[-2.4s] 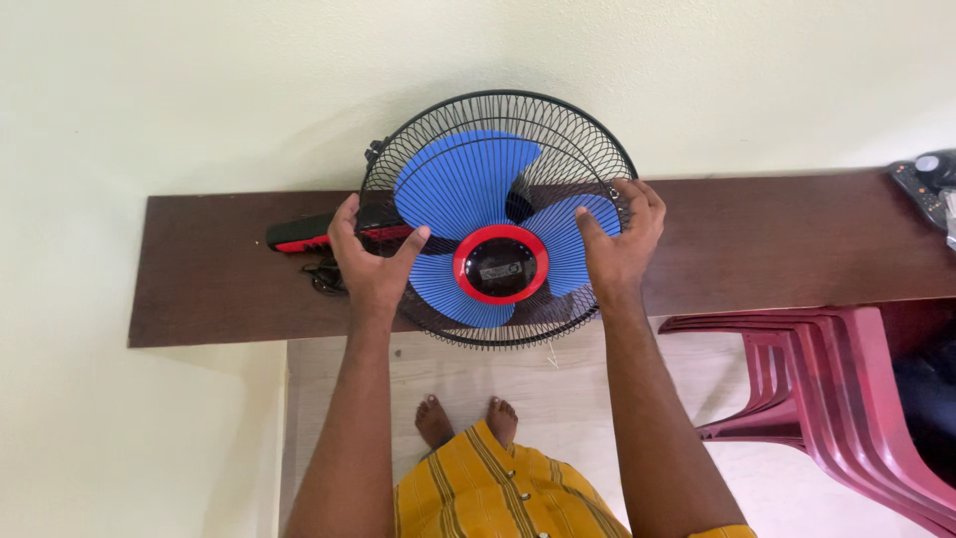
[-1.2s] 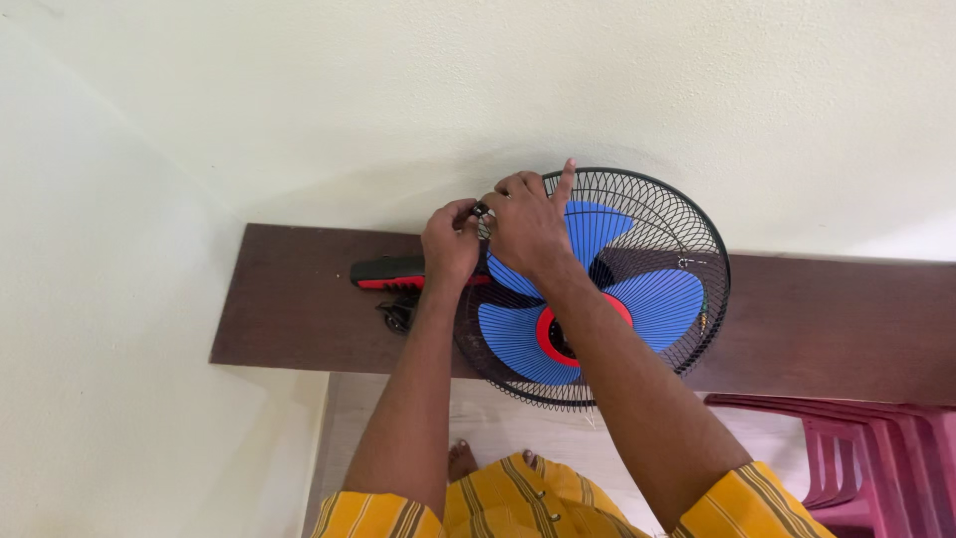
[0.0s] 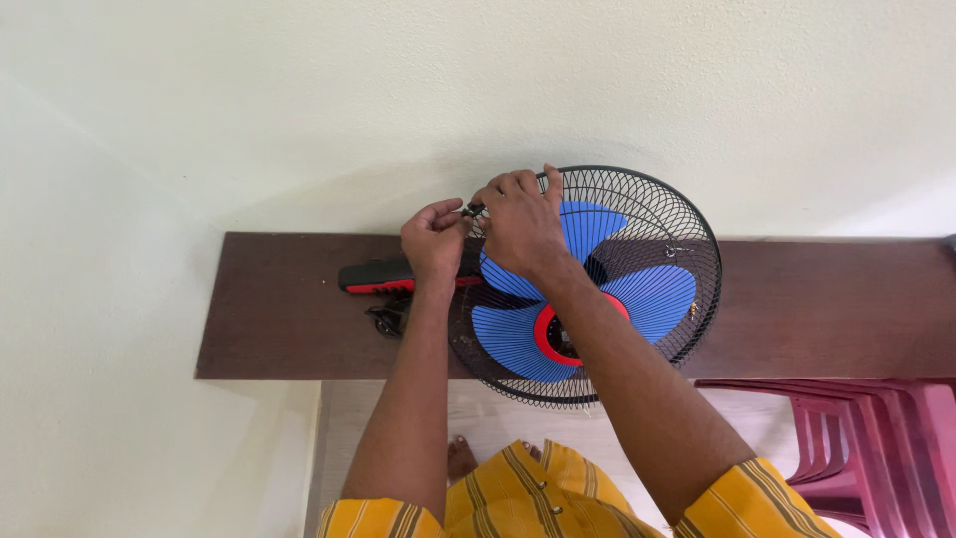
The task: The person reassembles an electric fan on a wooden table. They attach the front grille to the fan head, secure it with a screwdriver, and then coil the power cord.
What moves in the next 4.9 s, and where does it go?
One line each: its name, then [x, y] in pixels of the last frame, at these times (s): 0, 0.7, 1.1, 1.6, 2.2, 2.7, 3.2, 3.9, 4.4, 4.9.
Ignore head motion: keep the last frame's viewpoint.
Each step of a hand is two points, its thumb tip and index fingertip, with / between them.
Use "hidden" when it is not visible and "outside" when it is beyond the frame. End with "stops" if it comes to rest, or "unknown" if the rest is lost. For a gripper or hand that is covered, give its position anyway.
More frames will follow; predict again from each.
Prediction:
left hand: [468, 220]/[459, 202] [464, 212]/[454, 198] [471, 212]/[467, 200] [472, 216]/[470, 205] [474, 215]/[474, 209] [471, 224]/[470, 212] [469, 232]/[471, 206] [432, 229]/[463, 193] [416, 225]/[442, 197] [429, 215]/[436, 188]
right hand: [488, 223]/[479, 203] [527, 216]/[534, 190] [632, 206]/[633, 196] [682, 213]/[675, 207] [685, 213]/[674, 209] [679, 215]/[668, 209] [707, 226]/[686, 205] [747, 223]/[673, 184] [749, 228]/[674, 198] [744, 218]/[698, 189]

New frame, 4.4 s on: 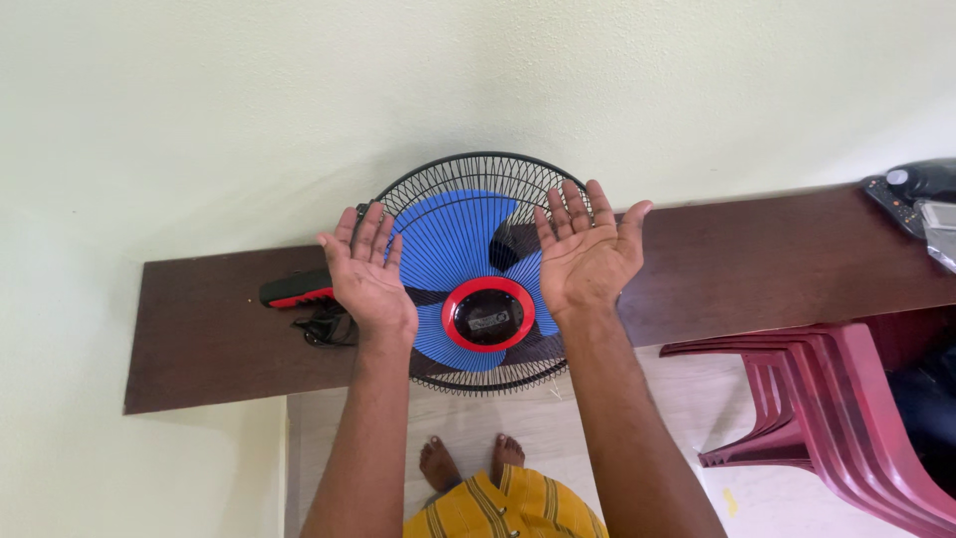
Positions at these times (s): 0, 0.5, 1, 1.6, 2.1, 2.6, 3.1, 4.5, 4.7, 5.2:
left hand: [317, 240]/[353, 206] [326, 228]/[343, 199] [333, 231]/[351, 203] [432, 290]/[351, 234] [422, 311]/[377, 263] [424, 310]/[396, 266] [421, 318]/[380, 271] [401, 258]/[361, 245] [425, 248]/[405, 236] [592, 236]/[588, 222]
right hand: [653, 207]/[589, 184] [646, 197]/[610, 172] [634, 198]/[614, 165] [571, 259]/[627, 230] [568, 285]/[612, 240] [565, 283]/[612, 241] [564, 281]/[612, 234] [643, 238]/[635, 241] [641, 261]/[641, 256] [623, 272]/[628, 262]

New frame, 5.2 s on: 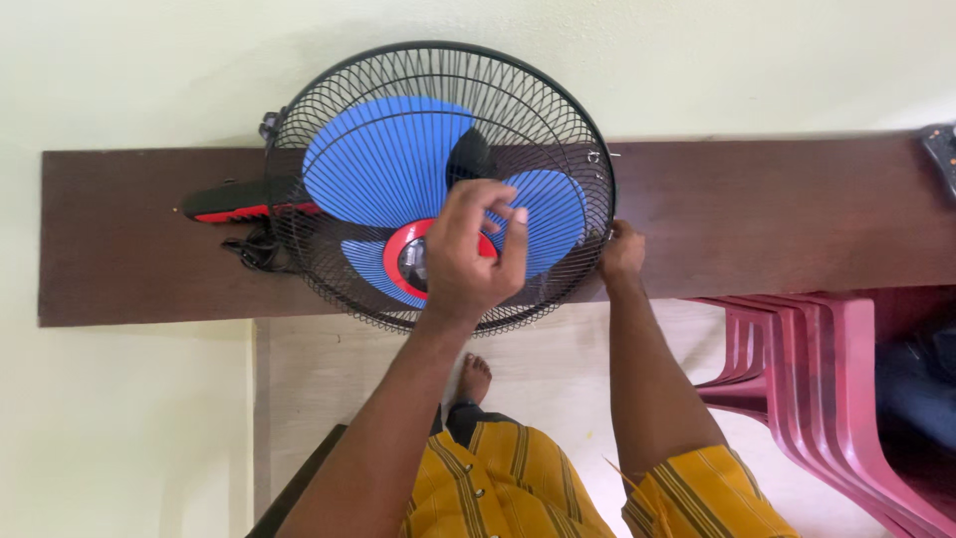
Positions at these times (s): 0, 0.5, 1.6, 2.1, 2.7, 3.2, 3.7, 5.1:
green and yellow screwdriver: hidden [611, 189] [620, 176] [502, 191] [227, 225] [226, 251] [223, 253] hidden
left hand: [518, 210]/[510, 192] [648, 223]/[649, 198] [625, 193]/[637, 149] [486, 175]/[475, 148] [217, 186]/[249, 166] [181, 207]/[229, 184] [187, 201]/[214, 179] [185, 198]/[235, 210]
right hand: [601, 232]/[610, 220] [594, 216]/[597, 215] [651, 198]/[632, 200] [565, 195]/[528, 203] [544, 169]/[518, 194] [554, 175]/[526, 192] [556, 178]/[530, 195] [570, 190]/[539, 199]

